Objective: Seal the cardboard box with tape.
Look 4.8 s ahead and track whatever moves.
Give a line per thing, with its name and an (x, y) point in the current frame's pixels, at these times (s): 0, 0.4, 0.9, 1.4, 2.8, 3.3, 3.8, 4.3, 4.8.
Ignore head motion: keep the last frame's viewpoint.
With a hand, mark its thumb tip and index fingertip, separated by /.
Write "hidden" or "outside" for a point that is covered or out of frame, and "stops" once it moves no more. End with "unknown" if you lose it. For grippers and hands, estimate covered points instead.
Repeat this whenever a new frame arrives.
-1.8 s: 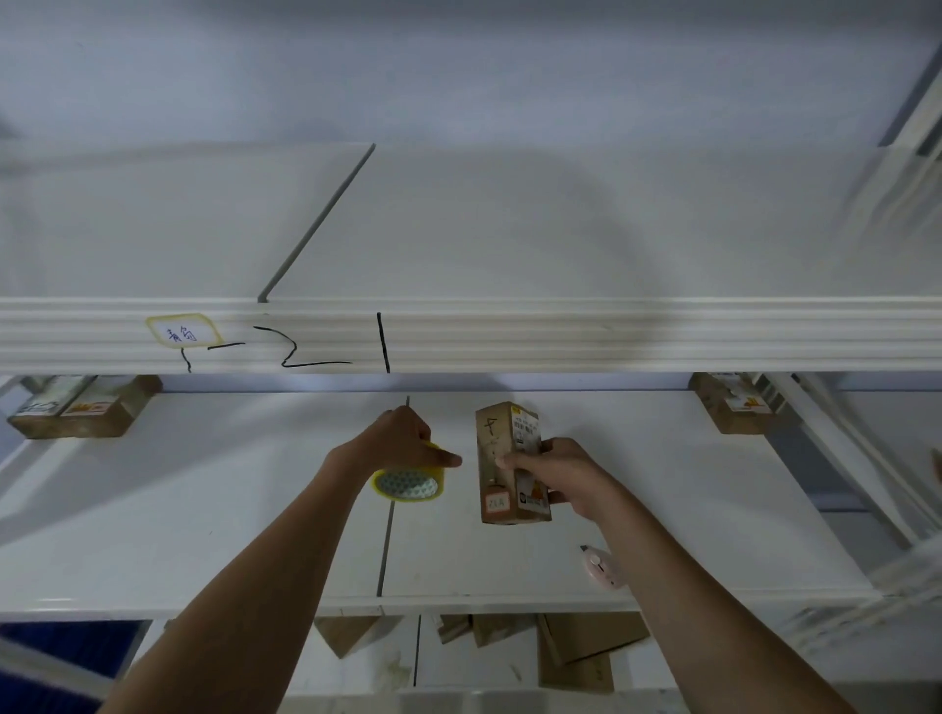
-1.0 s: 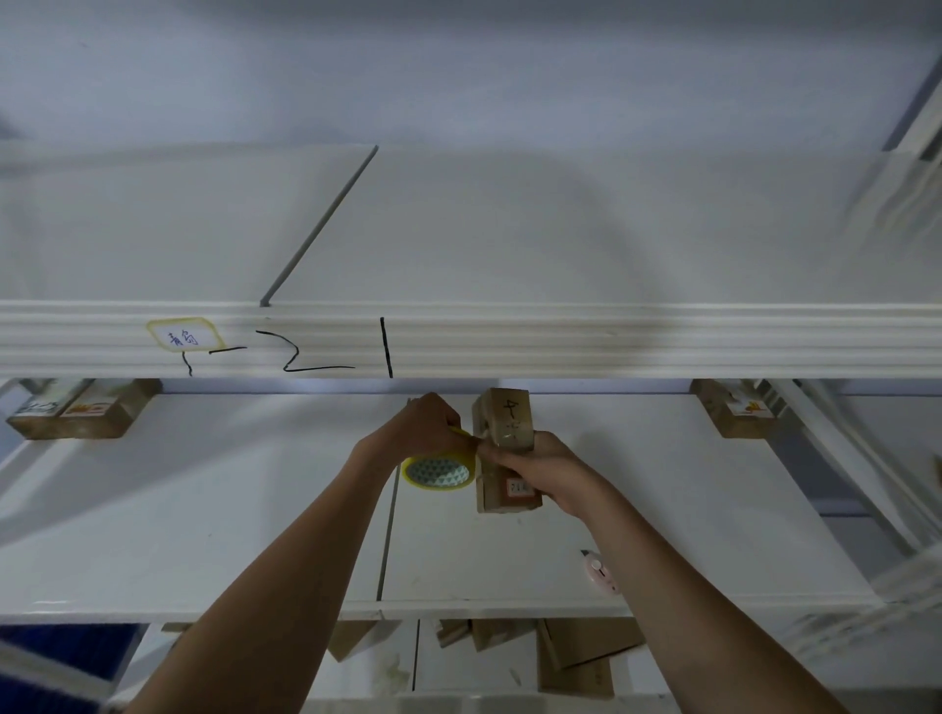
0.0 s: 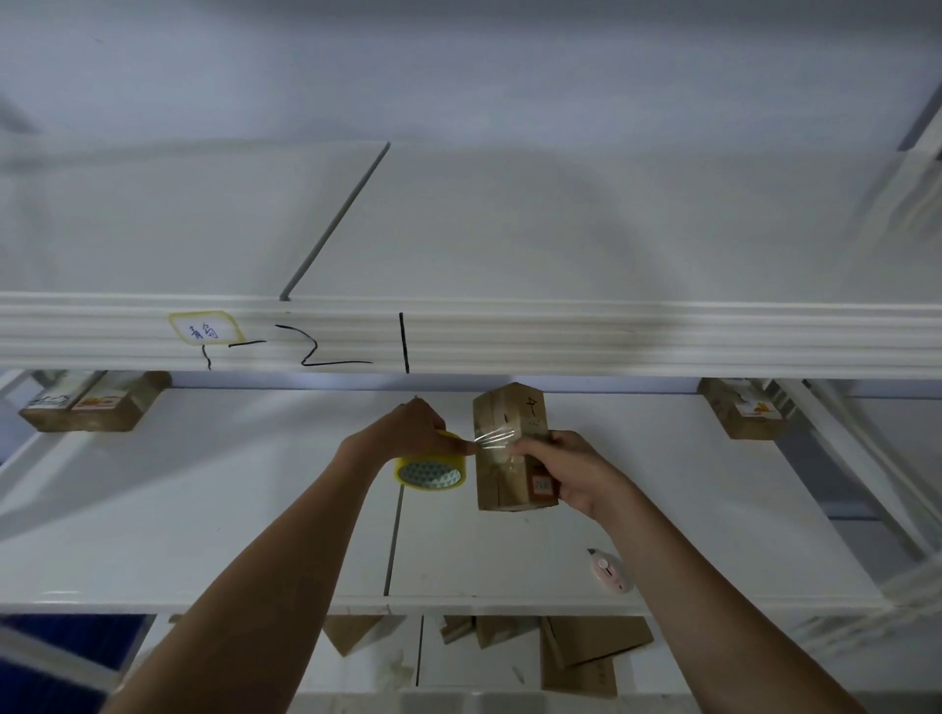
small cardboard box with shipping label: (514, 448) (509, 441) (526, 455) (526, 460) (496, 457) (517, 460) (547, 460) (523, 453) (507, 460)
yellow roll of packing tape: (431, 468) (438, 457) (454, 468) (415, 487) (430, 473) (445, 478) (455, 474) (460, 475) (443, 467)
right hand: (508, 448)/(507, 443) (495, 425)/(495, 428) (509, 452)/(519, 449) (516, 459)/(520, 450) (471, 449)/(492, 459) (500, 456)/(517, 456) (531, 454)/(539, 451) (519, 442)/(510, 447) (510, 433)/(503, 442)

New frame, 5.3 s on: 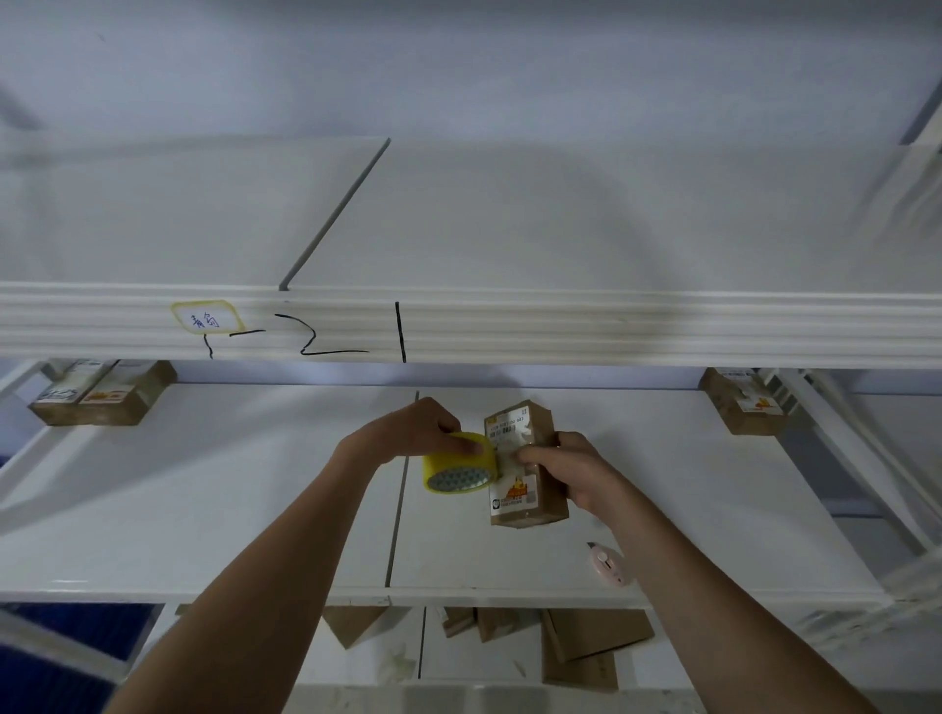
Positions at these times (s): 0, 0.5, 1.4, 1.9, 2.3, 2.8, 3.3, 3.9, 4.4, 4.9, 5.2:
small cardboard box with shipping label: (524, 464) (513, 447) (512, 459) (516, 456) (513, 448) (519, 479) (518, 482) (522, 492) (522, 509) (524, 514) (517, 511)
yellow roll of packing tape: (459, 464) (424, 477) (445, 469) (421, 483) (447, 470) (459, 483) (436, 500) (442, 496) (422, 522) (435, 526) (437, 526)
left hand: (481, 444)/(445, 450) (467, 448)/(428, 457) (476, 432)/(455, 452) (468, 453)/(432, 462) (489, 444)/(452, 454) (480, 455)/(452, 466) (484, 472)/(440, 480) (461, 475)/(439, 479) (472, 506)/(432, 490) (478, 508)/(442, 485) (478, 510)/(445, 485)
right hand: (514, 458)/(517, 446) (510, 446)/(511, 431) (491, 454)/(512, 444) (508, 451)/(516, 441) (516, 432)/(497, 442) (510, 463)/(513, 465) (527, 467)/(521, 470) (517, 487)/(524, 490) (525, 505)/(536, 502) (524, 502)/(552, 509) (586, 508)/(608, 520)

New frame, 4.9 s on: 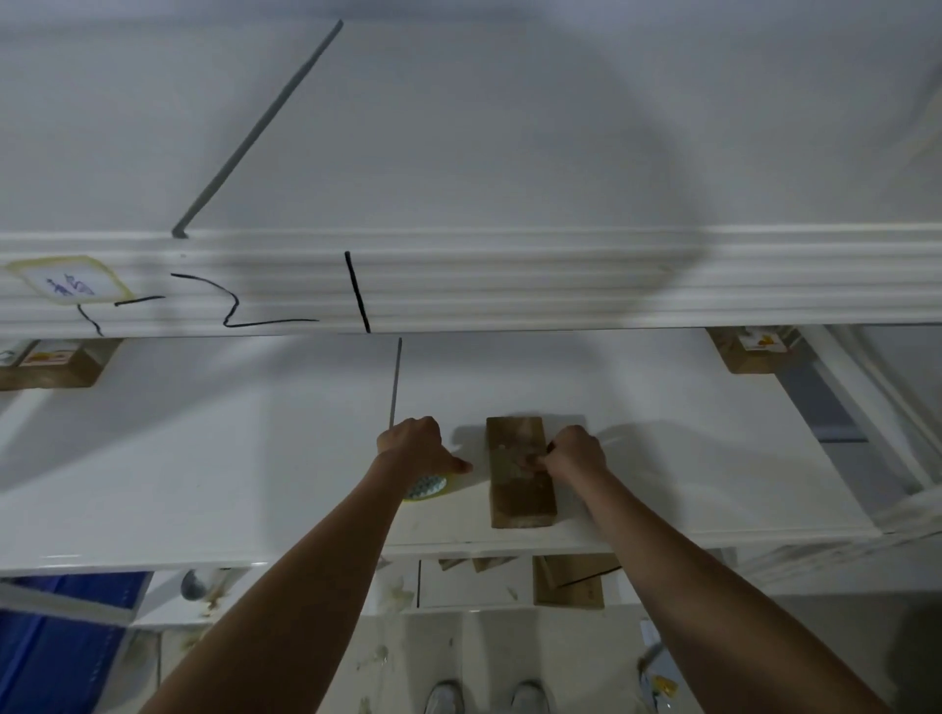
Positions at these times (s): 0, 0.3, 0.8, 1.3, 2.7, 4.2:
small pink box cutter: (602, 515) (602, 515) (594, 505) (476, 441) (453, 455) hidden
left hand: (470, 463)/(431, 440) (470, 465)/(435, 440) (462, 464)/(428, 442) (459, 464)/(424, 447) (444, 445)/(423, 445) (408, 446)/(424, 446)
right hand: (519, 455)/(547, 461) (583, 458)/(606, 470) (585, 504)/(600, 504) (478, 434)/(482, 433) (452, 455)/(454, 463) (570, 464)/(587, 448)

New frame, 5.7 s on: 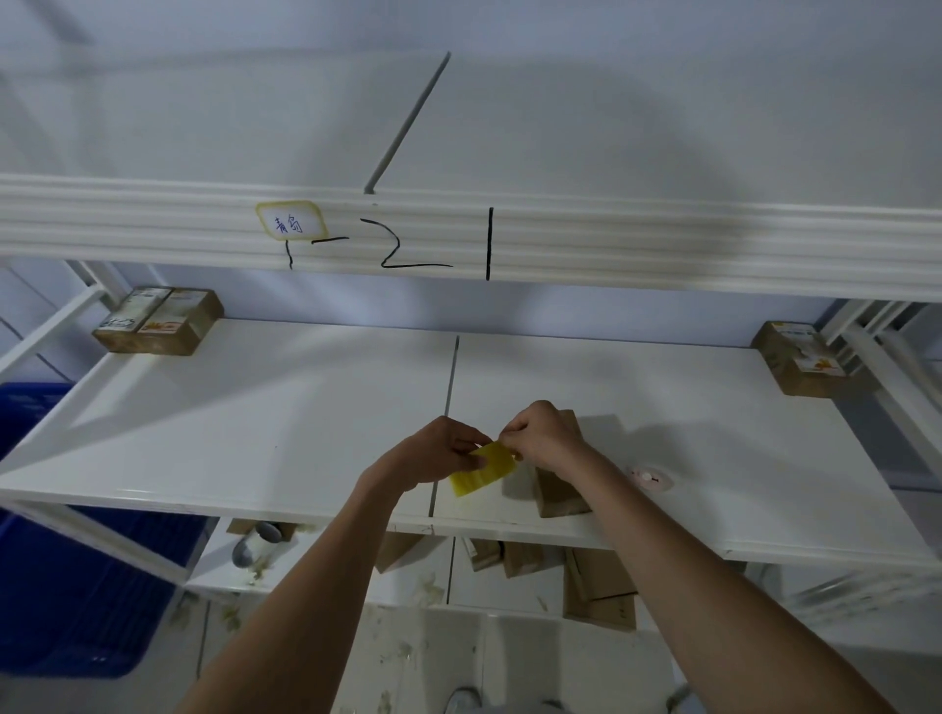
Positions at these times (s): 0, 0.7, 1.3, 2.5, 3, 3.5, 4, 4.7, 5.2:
yellow roll of packing tape: (481, 467) (479, 466) (478, 469) (452, 501) (449, 531) (429, 581) (439, 576) (438, 567) (449, 558)
left hand: (480, 460)/(489, 441) (480, 455)/(489, 440) (474, 449)/(484, 443) (452, 487)/(453, 472) (466, 508)/(450, 508) (451, 526)/(424, 541) (450, 522)/(434, 542) (442, 515)/(423, 549) (495, 466)/(489, 471)
right hand: (500, 435)/(503, 436) (499, 438)/(505, 438) (504, 440)/(500, 440) (470, 480)/(486, 452) (473, 483)/(478, 472) (451, 499)/(453, 493) (451, 492)/(448, 491) (468, 473)/(476, 458) (557, 425)/(570, 419)

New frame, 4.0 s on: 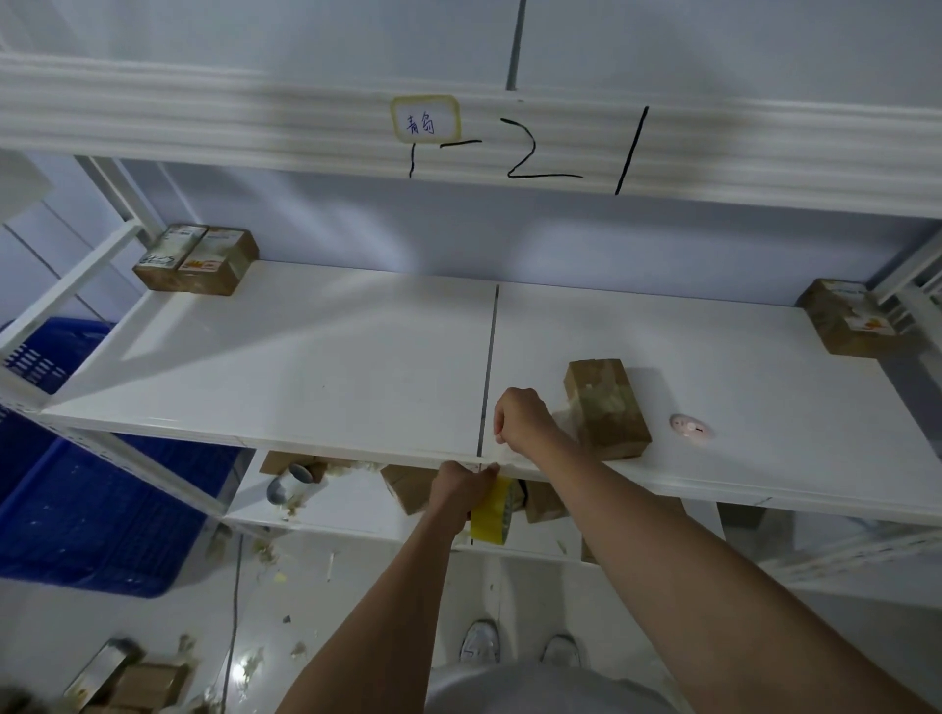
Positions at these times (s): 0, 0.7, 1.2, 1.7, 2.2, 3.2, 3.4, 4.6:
small cardboard box with shipping label: (606, 409) (606, 409) (603, 408) (604, 409) (603, 406) (610, 403) (627, 387) (661, 370)
left hand: (498, 462)/(480, 481) (490, 455)/(470, 487) (544, 411)/(537, 416) (574, 413)/(567, 421) (576, 414)/(575, 410) (584, 389)/(586, 407) (604, 367)/(583, 383) (646, 339)/(632, 353)
right hand: (500, 434)/(497, 433) (515, 418)/(523, 404) (608, 373)/(620, 368) (605, 408)/(625, 400) (608, 405)/(628, 401) (613, 405)/(614, 405) (624, 381)/(648, 382) (669, 341)/(652, 358)

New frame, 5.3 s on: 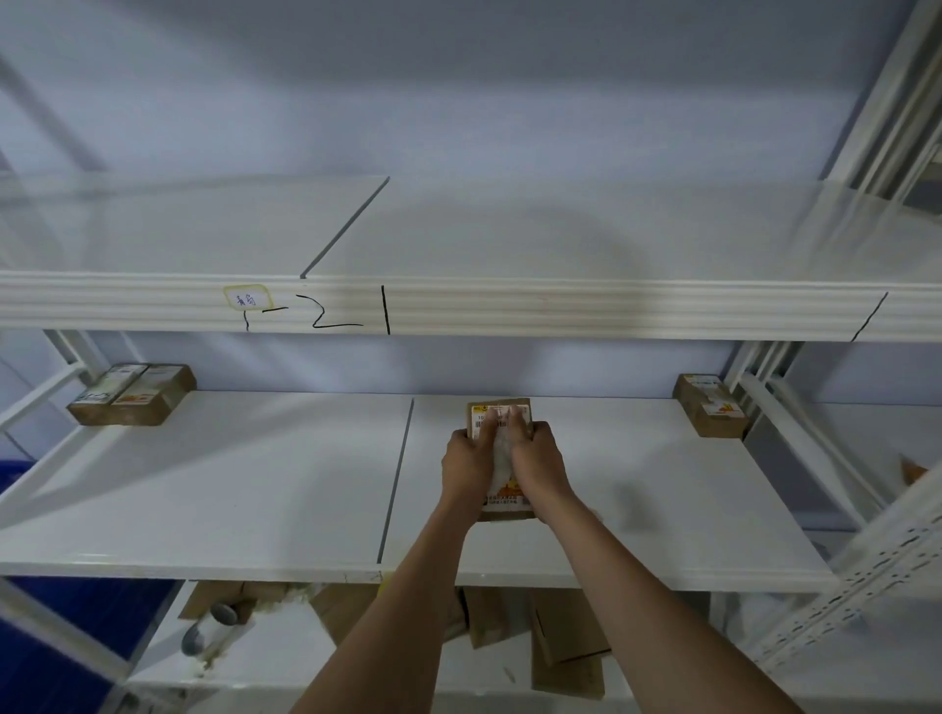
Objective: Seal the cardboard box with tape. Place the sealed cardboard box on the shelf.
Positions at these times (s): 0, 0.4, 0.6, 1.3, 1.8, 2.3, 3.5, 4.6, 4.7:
small cardboard box with shipping label: (502, 458) (494, 444) (495, 446) (390, 457) (244, 456) (84, 446) (129, 418) (177, 392) (179, 392)
left hand: (489, 407)/(487, 436) (499, 451)/(493, 434) (502, 461)/(496, 442) (371, 460)/(350, 427) (216, 467)/(184, 432) (47, 456)/(21, 424) (116, 444)/(108, 410) (155, 421)/(163, 391) (157, 417)/(164, 390)
right hand: (515, 405)/(514, 430) (498, 437)/(508, 439) (500, 447)/(500, 448) (403, 451)/(399, 435) (256, 448)/(258, 434) (100, 437)/(106, 424) (152, 422)/(172, 425) (166, 414)/(200, 379) (169, 413)/(199, 384)

